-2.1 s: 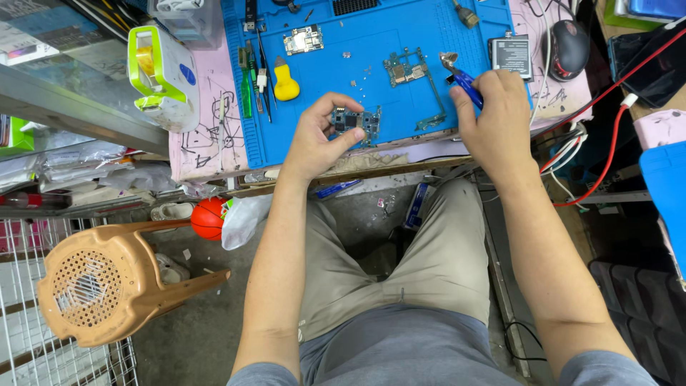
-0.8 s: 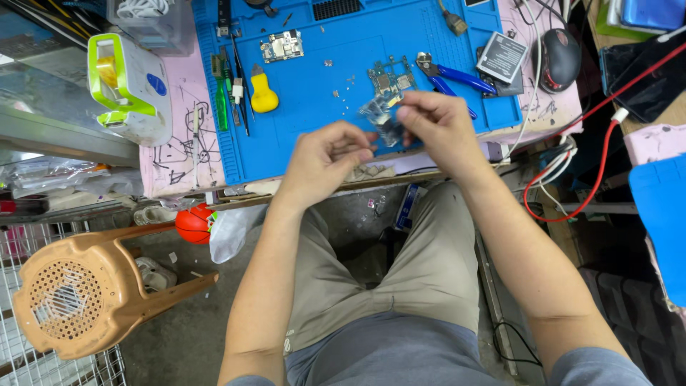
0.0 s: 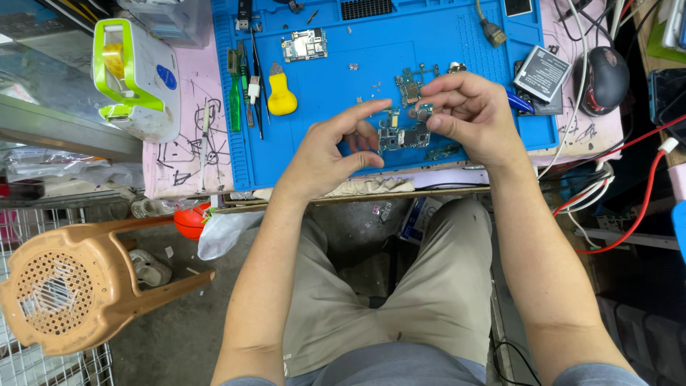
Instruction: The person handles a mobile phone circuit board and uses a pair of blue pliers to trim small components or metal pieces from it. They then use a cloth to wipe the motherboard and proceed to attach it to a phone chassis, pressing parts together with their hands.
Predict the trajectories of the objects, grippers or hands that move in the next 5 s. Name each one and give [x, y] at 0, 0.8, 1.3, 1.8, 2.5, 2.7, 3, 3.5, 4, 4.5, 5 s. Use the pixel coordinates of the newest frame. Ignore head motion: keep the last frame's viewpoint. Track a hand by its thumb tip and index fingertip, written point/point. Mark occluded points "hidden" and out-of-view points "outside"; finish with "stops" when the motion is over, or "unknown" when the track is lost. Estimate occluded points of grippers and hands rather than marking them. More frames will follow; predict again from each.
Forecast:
small metal shield piece: [456, 68] [456, 68] [456, 68] [456, 68] [456, 68] [456, 68] [456, 68] [456, 68] [457, 69] [613, 2] [485, 135]
left hand: [382, 166]/[389, 103] [379, 167]/[391, 108] [382, 173]/[392, 110] [384, 175]/[392, 110] [384, 178]/[391, 112] [381, 152]/[385, 117] [382, 146]/[386, 114] [379, 146]/[381, 113] [378, 144]/[383, 118] stops
right hand: [429, 123]/[430, 87] [440, 119]/[436, 105] [440, 118]/[435, 103] [442, 121]/[436, 105] [432, 117]/[431, 103] [424, 120]/[422, 107] [421, 122]/[420, 108] [453, 153]/[458, 146] [471, 64]/[470, 36] [619, 10]/outside [477, 109]/[476, 91]

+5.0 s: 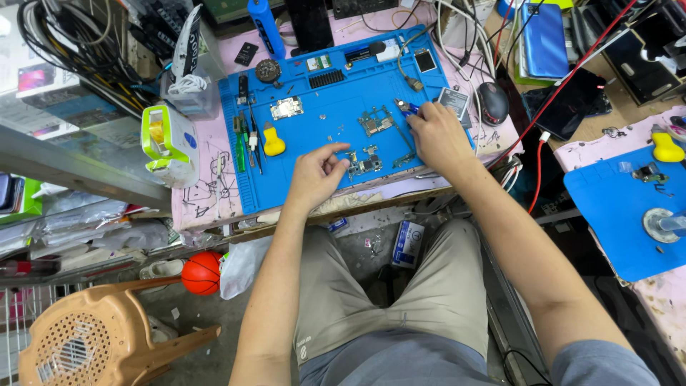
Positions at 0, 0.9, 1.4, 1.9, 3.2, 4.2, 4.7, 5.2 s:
small metal shield piece: [421, 147] [348, 276] hidden hidden hidden hidden hidden hidden
left hand: [347, 164]/[347, 147] [332, 269]/[349, 263] [263, 267]/[262, 261] [246, 238]/[248, 235] [250, 248]/[253, 239] [249, 243]/[257, 238] [243, 239]/[245, 237] [237, 242]/[236, 243]
right hand: [413, 132]/[409, 120] [353, 296]/[340, 286] [354, 287]/[339, 284] [405, 303]/[396, 295] [408, 297]/[400, 289] stops

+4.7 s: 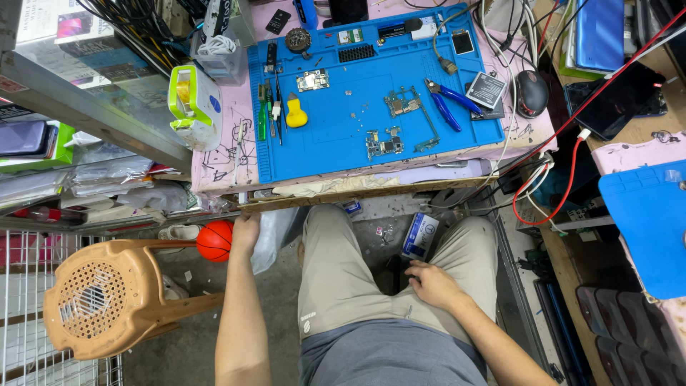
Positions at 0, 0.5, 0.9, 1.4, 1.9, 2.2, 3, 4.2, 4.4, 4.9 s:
blue-handled cutting pliers: [446, 101] [446, 101] [446, 101] [446, 101] [463, 93] [497, 76] stops
left hand: [257, 209]/[260, 208] [251, 211]/[250, 213] [237, 217]/[235, 217] [340, 269]/[340, 266] [337, 262]/[339, 259] [338, 261]/[340, 257] [338, 260]/[340, 257] [338, 260]/[340, 258] [337, 260]/[339, 257] [343, 252]/[346, 247]
right hand: [412, 281]/[407, 272] [413, 281]/[408, 271] [413, 280]/[409, 271] [470, 138]/[471, 125] [462, 110]/[469, 95] [493, 98]/[500, 90] [471, 120]/[471, 113] [392, 156]/[391, 122] [391, 161]/[389, 124] [396, 154]/[393, 123]

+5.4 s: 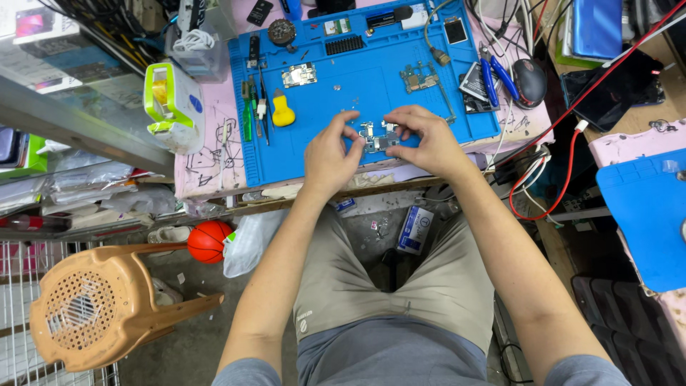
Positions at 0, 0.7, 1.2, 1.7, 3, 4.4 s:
left hand: [361, 143]/[355, 115] [359, 143]/[356, 125] [358, 143]/[357, 128] [360, 146]/[358, 127] [360, 142]/[364, 134] [390, 164]/[373, 116]
right hand: [388, 156]/[383, 120] [403, 153]/[398, 119] [406, 150]/[400, 116] [407, 150]/[402, 118] [405, 146]/[401, 128] [398, 154]/[408, 148]

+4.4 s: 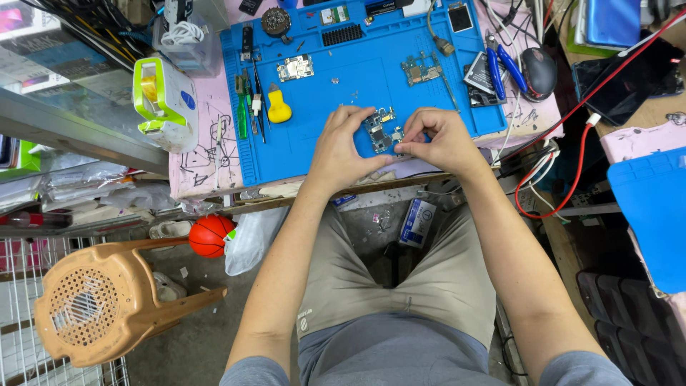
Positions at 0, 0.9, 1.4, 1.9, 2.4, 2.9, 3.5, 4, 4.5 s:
small U-shaped phone circuit board: [382, 131] [392, 136] [397, 130] stops
left hand: [389, 161]/[371, 111] [392, 165]/[385, 117] [351, 168]/[348, 160] [352, 167]/[349, 158] [358, 163]/[355, 157] [357, 159]/[354, 153] [359, 161]/[356, 156] [357, 167]/[354, 162] [359, 168]/[357, 161]
right hand: [398, 150]/[409, 144] [424, 151]/[424, 149] [424, 147]/[424, 148] [426, 155]/[425, 146] outside outside outside outside unknown

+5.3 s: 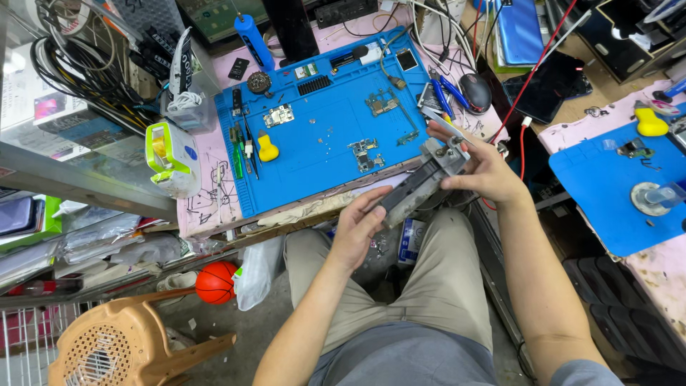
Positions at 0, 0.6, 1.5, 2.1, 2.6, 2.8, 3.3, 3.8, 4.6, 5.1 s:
grey metal circuit board holder: [424, 180] [409, 177] [413, 218] [444, 200] [434, 195] [422, 198] [398, 202] [404, 195] stops
cream cloth: [305, 211] [305, 211] [305, 211] [305, 211] [305, 211] [305, 211] [294, 221] [273, 215] [89, 128] [134, 148]
wooden desk drawer: [327, 217] [327, 217] [327, 217] [327, 217] [349, 210] [350, 231] stops
left hand: [381, 209]/[391, 191] [418, 227]/[399, 203] [299, 192]/[305, 170] [208, 200]/[205, 190] [340, 217]/[344, 204] [346, 234]/[352, 222] [340, 241]/[327, 228] [315, 231]/[304, 228] [158, 137]/[144, 129] [336, 177]/[329, 137]
right hand: [444, 191]/[437, 132] [418, 204]/[422, 178] [421, 231]/[418, 203] [452, 213]/[446, 185] [448, 211]/[436, 179] [437, 211]/[419, 182] [408, 211]/[384, 191] [415, 207]/[392, 190] stops

